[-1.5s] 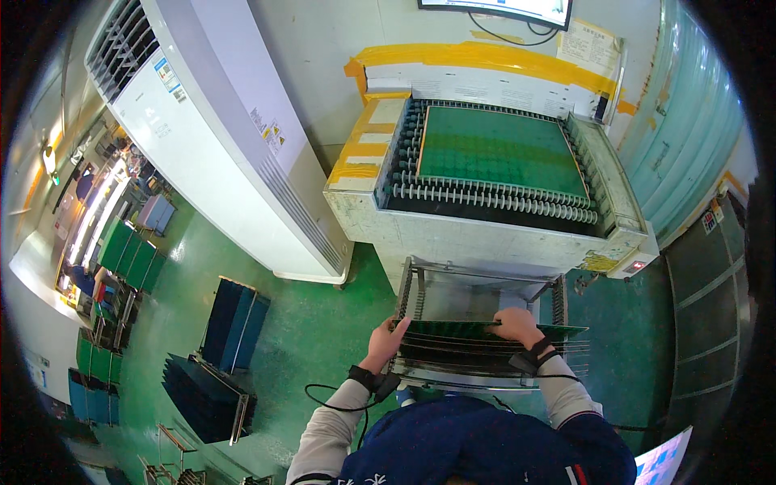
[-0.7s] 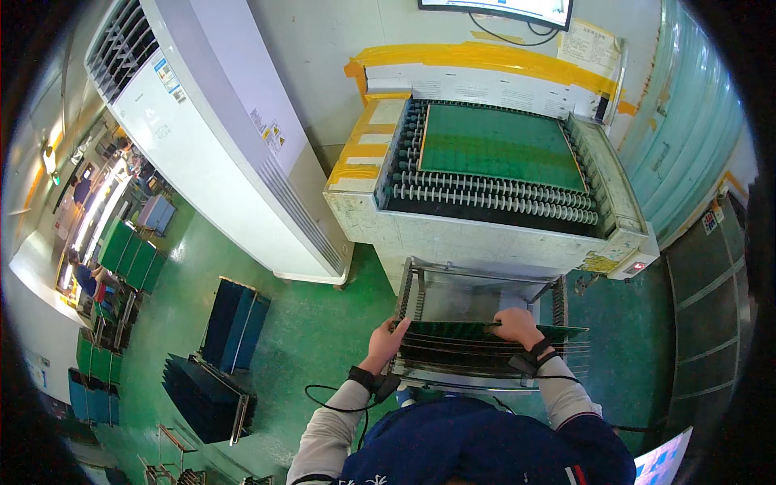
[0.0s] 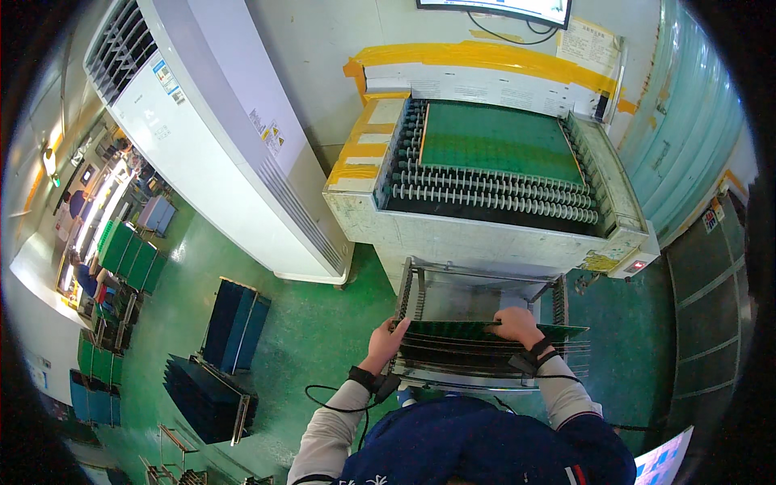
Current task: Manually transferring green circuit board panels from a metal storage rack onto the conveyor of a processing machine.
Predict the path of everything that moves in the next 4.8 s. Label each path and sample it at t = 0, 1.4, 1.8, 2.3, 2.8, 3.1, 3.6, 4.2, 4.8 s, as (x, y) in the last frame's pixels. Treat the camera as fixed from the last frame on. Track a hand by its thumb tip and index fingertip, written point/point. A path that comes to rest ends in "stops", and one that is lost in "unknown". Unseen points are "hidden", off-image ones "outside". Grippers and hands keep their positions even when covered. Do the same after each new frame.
green circuit board panel: (479, 330) (480, 329) (479, 329) (479, 328) (477, 329) (475, 329) (479, 331) (508, 231) (502, 198)
left hand: (407, 320)/(396, 320) (407, 320)/(397, 320) (407, 320)/(398, 320) (406, 320)/(396, 321) (405, 326)/(389, 326) (407, 325)/(394, 331) stops
right hand: (486, 331)/(498, 324) (486, 331)/(498, 323) (486, 331)/(498, 323) (487, 329)/(498, 323) (489, 328)/(501, 322) (488, 331)/(500, 324) (492, 334)/(501, 329) (584, 264)/(584, 250) (539, 245)/(539, 239)

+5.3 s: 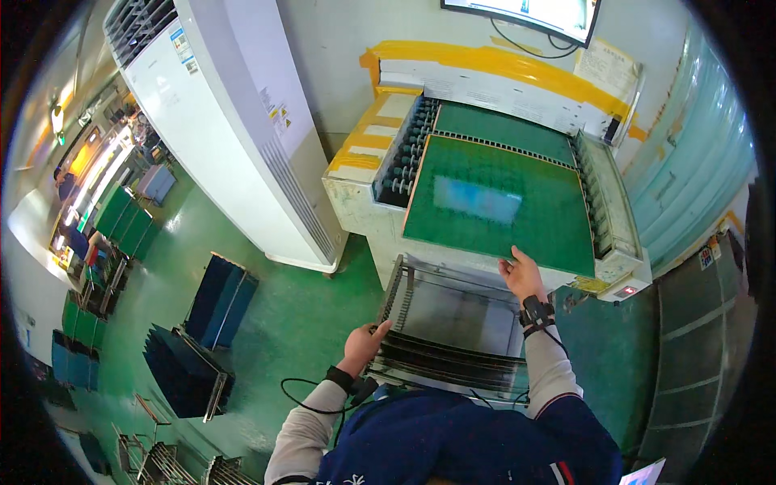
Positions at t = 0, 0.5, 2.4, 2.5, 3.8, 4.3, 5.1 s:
green circuit board panel: (500, 201) (501, 196) (492, 172) stops
right hand: (514, 247)/(511, 249) (515, 243)/(510, 246) (468, 339)/(467, 336) (468, 342)/(467, 339) (464, 353)/(473, 348) stops

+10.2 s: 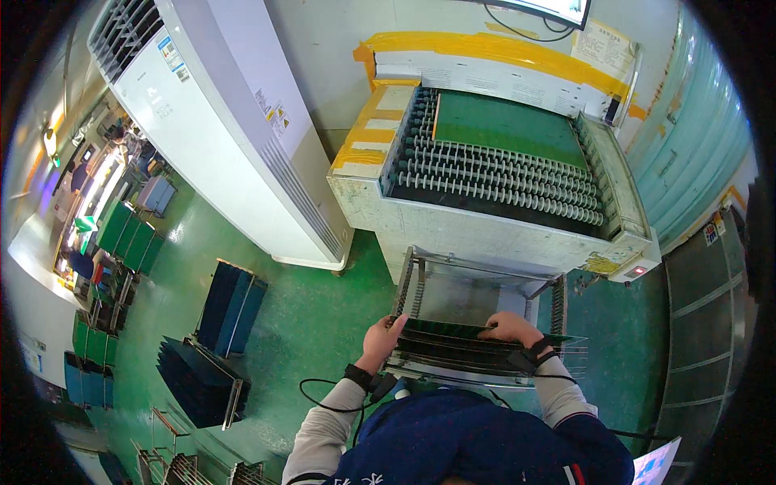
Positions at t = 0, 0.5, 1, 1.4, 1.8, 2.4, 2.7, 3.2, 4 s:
green circuit board panel: (470, 331) (469, 331) (465, 337) (463, 339) (472, 325) (531, 185) (509, 194) (504, 195) (512, 184)
right hand: (479, 337)/(489, 330) (481, 337)/(490, 330) (483, 341)/(493, 335) (485, 340)/(495, 334) (526, 319)/(539, 312) (591, 243)/(592, 230) (557, 240)/(555, 236) (531, 241)/(529, 242) (519, 234)/(517, 237)

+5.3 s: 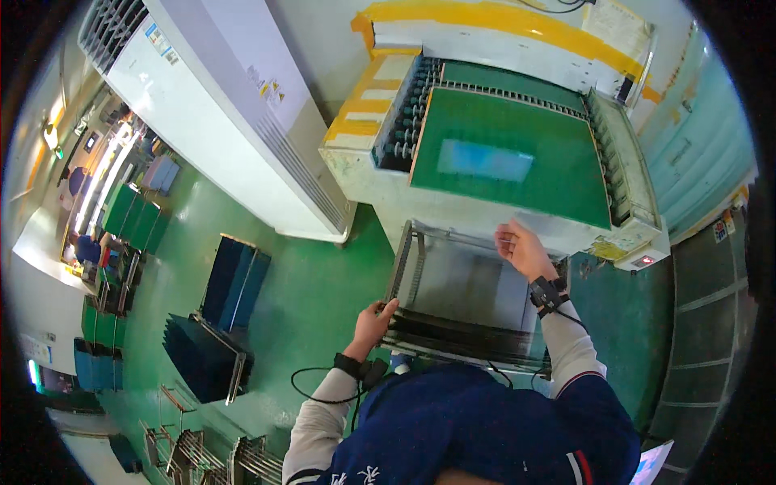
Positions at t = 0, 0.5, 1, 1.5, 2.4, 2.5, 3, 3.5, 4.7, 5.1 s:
green circuit board panel: (467, 325) (459, 323) (457, 322) (457, 310) (464, 308) (465, 306) (462, 304) (462, 303) (466, 304) (474, 302)
left hand: (395, 302)/(385, 306) (398, 301)/(388, 304) (403, 301)/(395, 306) (409, 299)/(394, 296) (440, 323)/(424, 317) (441, 321)/(423, 315) (440, 320)/(424, 315) (441, 318)/(424, 313) (441, 312)/(427, 315) unknown
right hand: (512, 222)/(503, 228) (477, 329)/(477, 320) (479, 325)/(482, 323) (487, 313)/(493, 311) (485, 307)/(494, 308) (485, 306)/(495, 307) (481, 311)/(494, 308) stops

